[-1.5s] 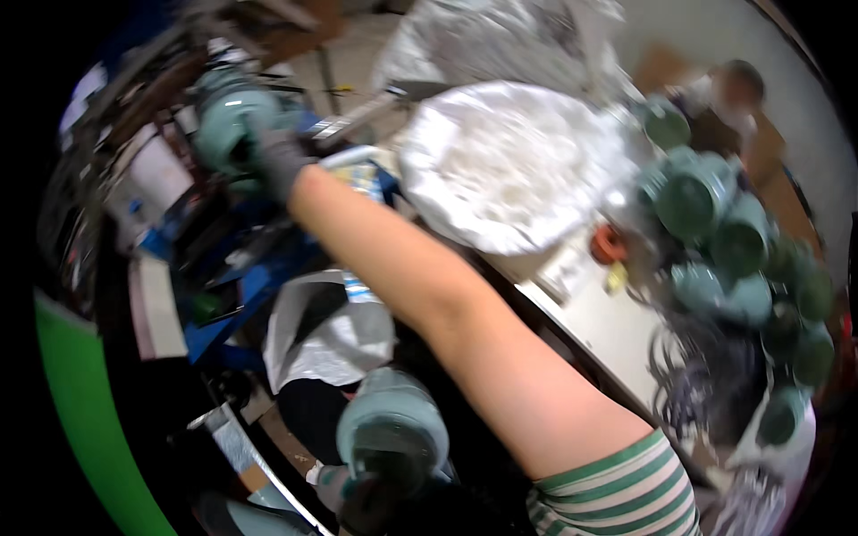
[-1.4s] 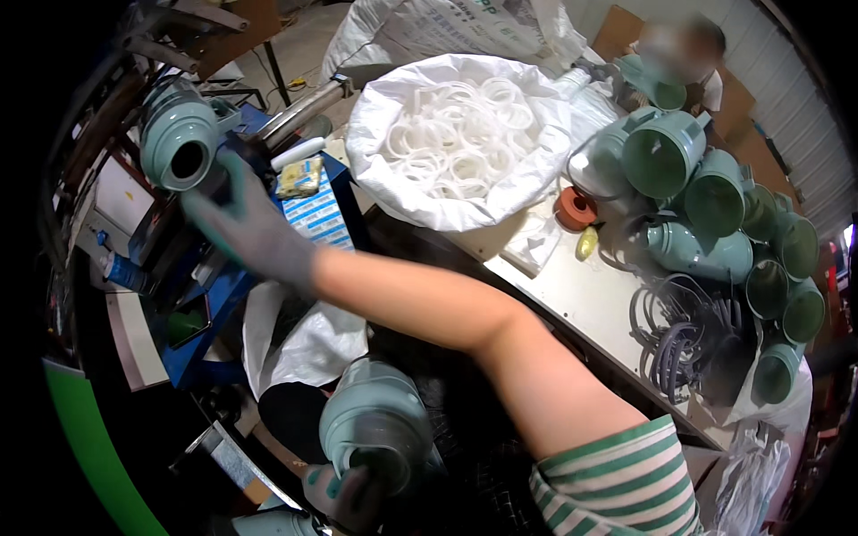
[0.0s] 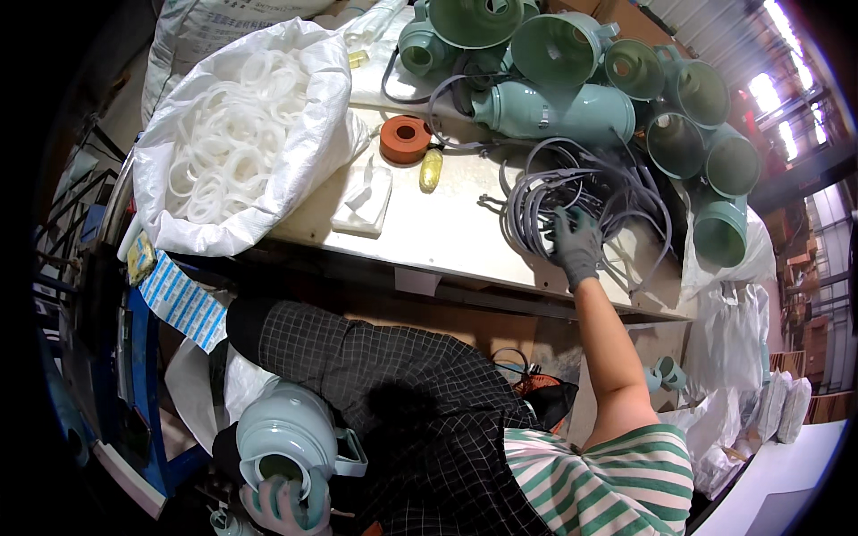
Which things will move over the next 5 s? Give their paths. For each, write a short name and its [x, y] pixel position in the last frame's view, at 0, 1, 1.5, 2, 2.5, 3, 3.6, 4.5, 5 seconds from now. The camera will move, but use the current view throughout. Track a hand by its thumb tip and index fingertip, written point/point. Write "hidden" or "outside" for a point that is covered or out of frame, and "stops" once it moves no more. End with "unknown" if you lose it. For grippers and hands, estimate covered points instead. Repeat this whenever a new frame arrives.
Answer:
mint green thermos shell: [288, 435] [284, 447] [245, 467] [252, 491] [280, 480] [297, 492] [284, 521] outside [319, 74]
purple curved plastic handle: hidden hidden [244, 501] [141, 460] [156, 438] [159, 431] [180, 509] hidden hidden
white sack of green plastic scraps: [214, 386] [214, 386] [214, 386] [214, 386] [214, 386] [214, 386] [214, 386] [214, 386] [240, 418]
left hand: [302, 476]/[288, 486] [312, 487]/[293, 490] [210, 475]/[169, 465] [188, 489]/[195, 476] [203, 494]/[220, 478] outside/[225, 527] outside/[268, 514] [312, 448]/[285, 446] [276, 444]/[283, 456]
right hand: [555, 213]/[574, 210] [626, 197]/[634, 196] [264, 441]/[245, 408] [320, 497]/[225, 461] [344, 497]/[279, 478] [202, 418]/[176, 359] [246, 491]/[226, 481] outside [229, 418]/[212, 412]

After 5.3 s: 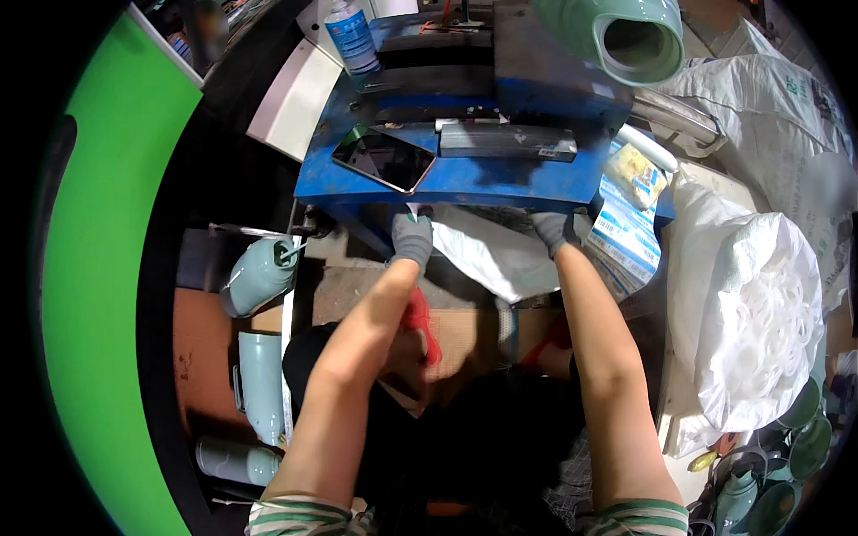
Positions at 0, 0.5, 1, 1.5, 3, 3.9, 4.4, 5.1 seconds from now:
mint green thermos shell: [260, 386] [260, 386] [260, 386] [260, 386] [261, 370] [471, 447] [465, 448] [460, 453]
white sack of green plastic scraps: [489, 248] [458, 262] [469, 248] [455, 250] [449, 233] stops
left hand: [423, 221]/[414, 222] [404, 266]/[380, 254] [408, 195]/[401, 187] [397, 254]/[379, 244] [247, 388]/[243, 388] [463, 479]/[473, 453] [447, 512]/[451, 480] [450, 503]/[454, 492]
right hand: [519, 199]/[526, 194] [499, 228]/[514, 221] [513, 202]/[536, 194] [512, 224]/[530, 203] [459, 479]/[459, 459] [500, 476]/[513, 460] [436, 480]/[463, 442] [451, 498]/[449, 447]

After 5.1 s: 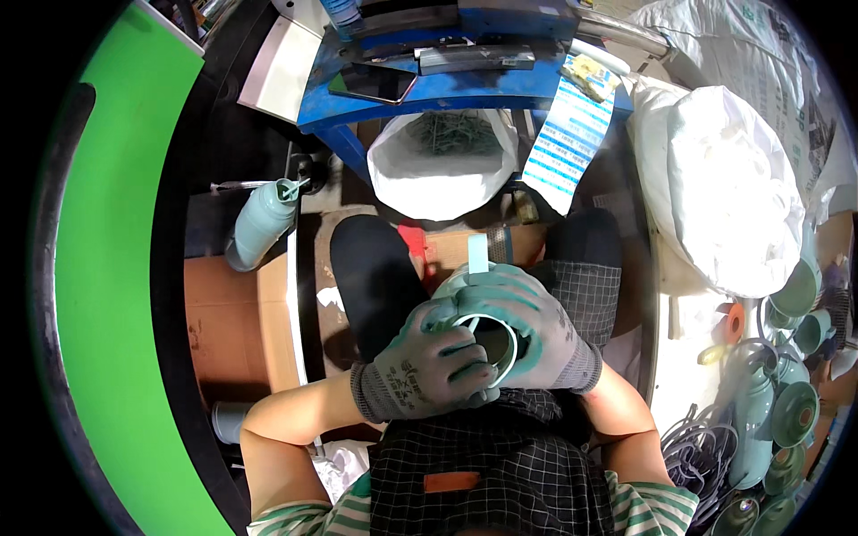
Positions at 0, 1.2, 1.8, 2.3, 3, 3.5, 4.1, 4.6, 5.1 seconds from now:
mint green thermos shell: [480, 315] [562, 309] [502, 293] [508, 289] [482, 287] [501, 285] [540, 294] [565, 304] [555, 319]
white silicone ring: hidden [753, 212] [490, 296] [494, 316] [485, 299] hidden hidden hidden hidden
left hand: [475, 387]/[478, 369] [537, 354]/[529, 280] [486, 352]/[476, 302] [488, 342]/[483, 311] [486, 341]/[479, 304] [493, 337]/[489, 273] [491, 292]/[502, 270] [531, 306]/[534, 285] [557, 167]/[560, 150]
right hand: [477, 370]/[469, 299] [732, 192]/[743, 197] [508, 367]/[511, 312] [530, 340]/[526, 318] [527, 337]/[506, 306] [517, 349]/[506, 321] [504, 352]/[499, 326] [534, 351]/[547, 330] [631, 395]/[638, 337]

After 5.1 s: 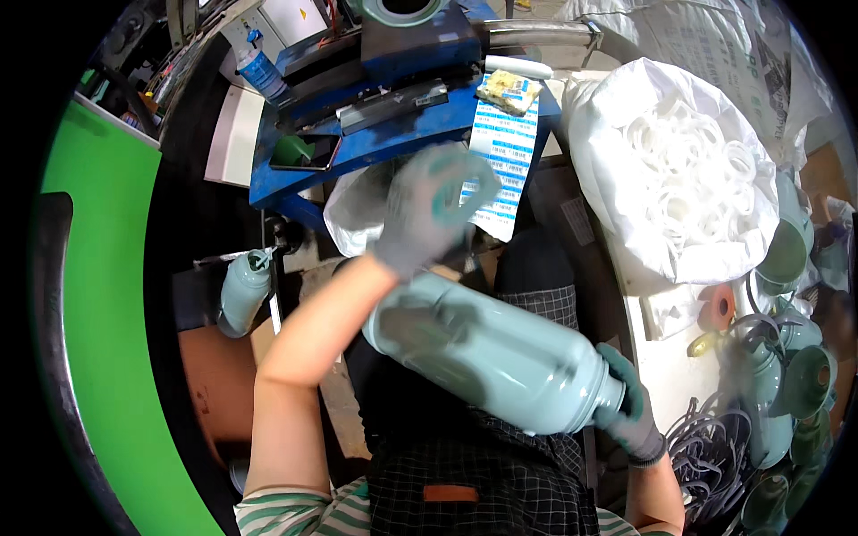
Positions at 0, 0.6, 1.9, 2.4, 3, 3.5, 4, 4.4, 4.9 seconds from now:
mint green thermos shell: [402, 9] [402, 9] [402, 9] outside [428, 373] [442, 370] [471, 370] [462, 368] [468, 382]
mint green thermos shell: [489, 355] [494, 341] [428, 347] [683, 130] outside outside stops
left hand: [476, 201]/[476, 183] [476, 134]/[471, 126] [366, 292]/[339, 259] [446, 122]/[424, 77] [421, 425]/[419, 420] [404, 415]/[389, 415] [421, 405]/[406, 404] [412, 409]/[401, 413] [382, 380]/[328, 299]
right hand: [596, 414]/[603, 351] [590, 422]/[603, 340] [532, 441]/[571, 347] [738, 321]/[750, 257] outside [611, 283]/[635, 261] [667, 460]/[674, 466] [705, 429]/[711, 434] [703, 406]/[717, 411]

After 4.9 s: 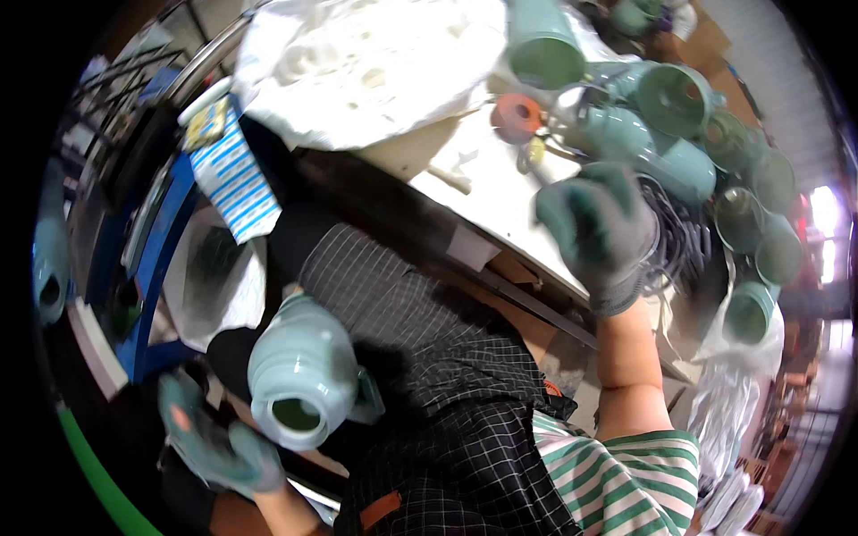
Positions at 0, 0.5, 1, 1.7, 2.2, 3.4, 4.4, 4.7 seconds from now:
mint green thermos shell: [303, 371] [274, 388] [346, 364] [314, 365] [319, 394] [282, 404] [281, 263] [271, 327]
purple curved plastic handle: [552, 147] [125, 332] [156, 296] [153, 275] [192, 289] [169, 274] [200, 117] [217, 79]
left hand: [235, 424]/[166, 397] [176, 378]/[174, 369] [221, 393]/[216, 358] [190, 350]/[208, 345] [260, 442]/[207, 404] [265, 425]/[244, 401] [258, 368]/[282, 343] [264, 436]/[256, 401]
right hand: [539, 202]/[563, 193] [305, 436]/[244, 416] [375, 410]/[311, 369] [324, 413]/[255, 324] [259, 287]/[230, 260] [219, 265]/[217, 248] [299, 97]/[302, 117] [305, 113]/[314, 78]

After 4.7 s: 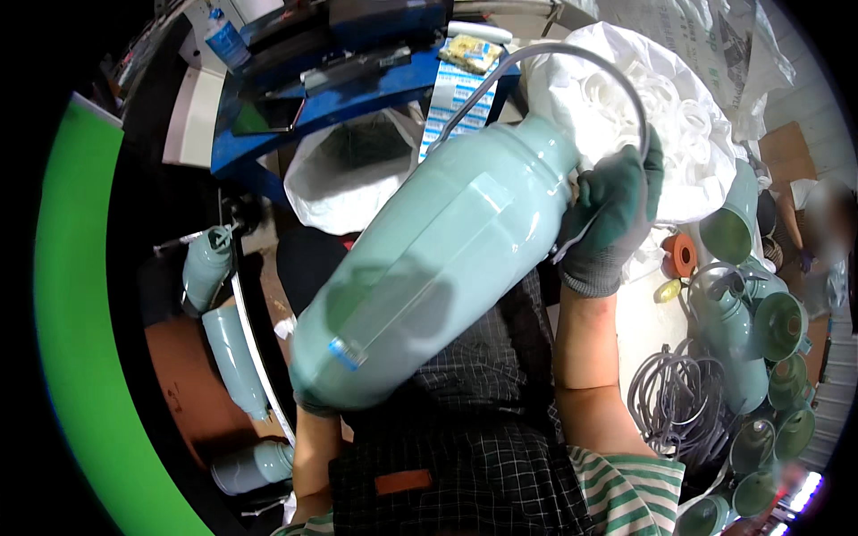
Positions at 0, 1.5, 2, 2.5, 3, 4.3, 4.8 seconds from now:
mint green thermos shell: [432, 261] [428, 349] [803, 179] hidden hidden hidden hidden
mint green thermos shell: [253, 468] [253, 468] [253, 468] [266, 478] [259, 445] [392, 329] [383, 318]
purple curved plastic handle: [570, 50] [472, 104] hidden hidden hidden hidden hidden
small blue and white sticker: [346, 354] [347, 413] hidden hidden hidden hidden hidden
left hand: [322, 333]/[338, 298] [334, 330]/[336, 283] [312, 310]/[300, 289] [272, 473]/[291, 496] [253, 456]/[254, 480] [421, 383]/[384, 331] [407, 371]/[401, 346]
right hand: [620, 153]/[628, 128] [508, 278]/[508, 225] [733, 153]/[739, 140] [697, 136]/[709, 122] [679, 131]/[679, 94] [397, 374]/[399, 291] [392, 355]/[389, 288]

